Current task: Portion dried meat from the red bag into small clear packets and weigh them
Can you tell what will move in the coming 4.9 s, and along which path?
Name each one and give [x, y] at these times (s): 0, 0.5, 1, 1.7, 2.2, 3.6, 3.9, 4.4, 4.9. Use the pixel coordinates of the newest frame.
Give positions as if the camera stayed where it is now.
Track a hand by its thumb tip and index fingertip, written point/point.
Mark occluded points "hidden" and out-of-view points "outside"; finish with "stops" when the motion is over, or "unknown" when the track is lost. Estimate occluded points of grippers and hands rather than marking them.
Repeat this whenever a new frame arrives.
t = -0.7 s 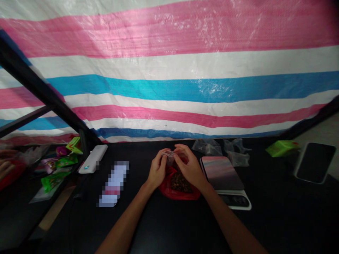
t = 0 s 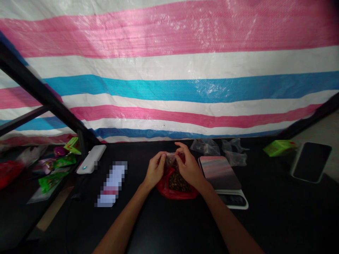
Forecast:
small clear packet: [171, 160] [171, 161] [171, 161] [171, 161] [172, 160] [155, 154] [156, 153] [154, 153] [151, 152]
small clear packet: [211, 148] [211, 148] [211, 148] [211, 148] [211, 148] [211, 148] [211, 147] [211, 145] [170, 160]
left hand: [166, 154]/[171, 155] [167, 155]/[172, 156] [169, 156]/[172, 157] [169, 157]/[170, 158] [170, 157]/[172, 157] [149, 149]/[152, 146] [151, 151]/[155, 149] [159, 156]/[161, 152] [175, 168]/[175, 151]
right hand: [177, 155]/[175, 143] [176, 155]/[175, 143] [175, 156]/[174, 144] [175, 157]/[173, 145] [175, 157]/[172, 145] [206, 146]/[210, 140] [211, 147]/[212, 141] [211, 142]/[215, 133] [176, 159]/[173, 146]

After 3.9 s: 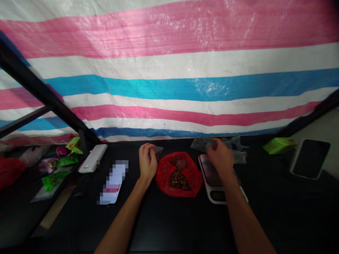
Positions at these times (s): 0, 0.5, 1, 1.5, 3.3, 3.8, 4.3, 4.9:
red plastic bag of dried meat: [179, 175] [179, 175] [179, 175] [179, 175] [181, 165] [179, 164] stops
small clear packet: [211, 145] [212, 141] [173, 157] [168, 157] [159, 156] [158, 157] [157, 157] [155, 157]
left hand: [152, 149]/[156, 148] [160, 154]/[162, 150] [176, 166]/[176, 149] [170, 161]/[172, 149] [166, 156]/[163, 154] [165, 155]/[165, 154] stops
right hand: [212, 146]/[213, 139] [212, 141]/[215, 131] [177, 158]/[174, 145] [180, 159]/[174, 151] [189, 165]/[181, 159] [183, 165]/[178, 158] [179, 165]/[174, 158] [179, 164]/[171, 156]

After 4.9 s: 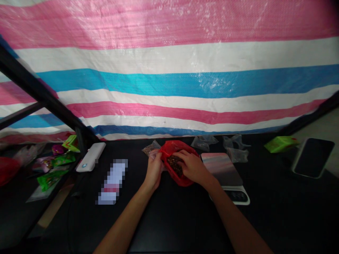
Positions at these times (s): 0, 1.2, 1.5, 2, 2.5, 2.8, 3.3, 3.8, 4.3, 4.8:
small clear packet: [155, 156] [160, 154] [161, 154] [167, 158] [169, 161] [169, 160] [170, 162] [167, 164] [161, 164] [162, 162]
small clear plastic scoop cup: [178, 163] [177, 157] [178, 155] [177, 157] [175, 158] [173, 157] [174, 157] [181, 163] [186, 150] [183, 157]
right hand: [180, 163]/[171, 155] [180, 161]/[173, 152] [181, 158]/[176, 150] [182, 160]/[175, 152] [180, 162]/[169, 153] [176, 162]/[170, 153] [178, 159]/[173, 155] [186, 165]/[180, 160] [190, 150]/[187, 146] [189, 160]/[184, 154]

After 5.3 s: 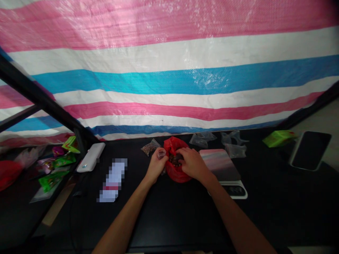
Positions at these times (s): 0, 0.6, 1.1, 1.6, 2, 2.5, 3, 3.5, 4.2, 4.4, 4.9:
small clear plastic scoop cup: [179, 159] [177, 160] [174, 153] [171, 155] [170, 155] [171, 153] [180, 160] [180, 159] [176, 157] [178, 158] [176, 156]
left hand: [168, 157]/[167, 154] [168, 157]/[167, 153] [166, 152]/[165, 149] [169, 158]/[170, 153] [171, 159]/[171, 154] [173, 156]/[170, 153] [171, 161]/[165, 161] [166, 158]/[164, 157] stops
right hand: [182, 161]/[176, 156] [177, 161]/[175, 156] [177, 158]/[172, 150] [175, 160]/[166, 152] [174, 159]/[165, 149] [176, 154]/[170, 150] [185, 161]/[176, 158] [185, 162]/[177, 158] [179, 161]/[174, 155] stops

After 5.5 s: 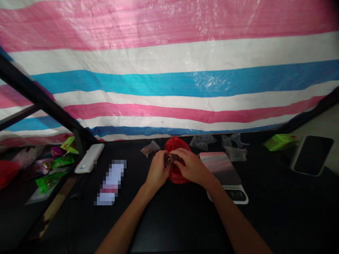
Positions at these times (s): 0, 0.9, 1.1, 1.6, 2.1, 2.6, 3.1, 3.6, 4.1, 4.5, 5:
red plastic bag of dried meat: [177, 162] [177, 162] [177, 162] [177, 162] [177, 162] [177, 162] [177, 162] [184, 168] [179, 169] [181, 172] [179, 175]
small clear packet: [167, 160] [166, 158] [166, 158] [163, 157] [158, 160] [165, 159] [199, 143] [220, 166] stops
small clear plastic scoop cup: [173, 157] [173, 153] [170, 153] [175, 148] [177, 158] [178, 163] [179, 170] stops
left hand: [169, 162]/[171, 154] [172, 157]/[170, 152] [172, 158]/[170, 151] [170, 155]/[167, 149] [166, 157]/[159, 148] [167, 154]/[163, 149] [164, 155]/[161, 145] [173, 162]/[174, 159] [164, 159]/[167, 155] [167, 169]/[177, 161] [162, 164]/[172, 161]
right hand: [177, 162]/[169, 155] [176, 156]/[170, 149] [177, 156]/[168, 150] [179, 152]/[174, 143] [177, 157]/[172, 150] [165, 168]/[162, 156] [196, 149]/[197, 138] [225, 172]/[226, 155] [184, 187]/[179, 180] [194, 188]/[186, 188] [218, 172]/[219, 156]

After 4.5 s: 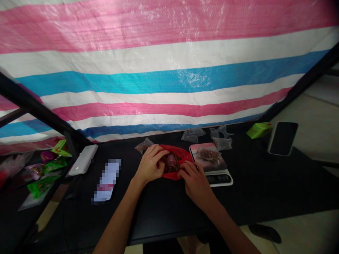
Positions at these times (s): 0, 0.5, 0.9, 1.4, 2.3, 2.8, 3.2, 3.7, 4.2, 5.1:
red plastic bag of dried meat: [173, 162] [171, 165] [170, 165] [165, 164] [161, 165] [164, 165] [169, 164] [169, 164] [169, 165] [171, 167]
small clear packet: [208, 155] [206, 155] [205, 153] [172, 162] [170, 162] [174, 161] [197, 154] [209, 158] stops
left hand: [161, 162]/[170, 153] [156, 158]/[165, 155] [157, 156]/[163, 153] [157, 163]/[165, 149] [156, 163]/[165, 150] [156, 163]/[166, 151] [156, 161]/[164, 151] [157, 162]/[165, 152] [157, 164]/[164, 152] [159, 161]/[168, 156]
right hand: [187, 177]/[179, 178] [207, 160]/[207, 146] [204, 156]/[203, 146] [173, 168]/[166, 154] [171, 164]/[164, 153] [173, 163]/[169, 152] [195, 158]/[196, 142] [214, 163]/[208, 145] [198, 181]/[190, 177] [213, 164]/[216, 153]

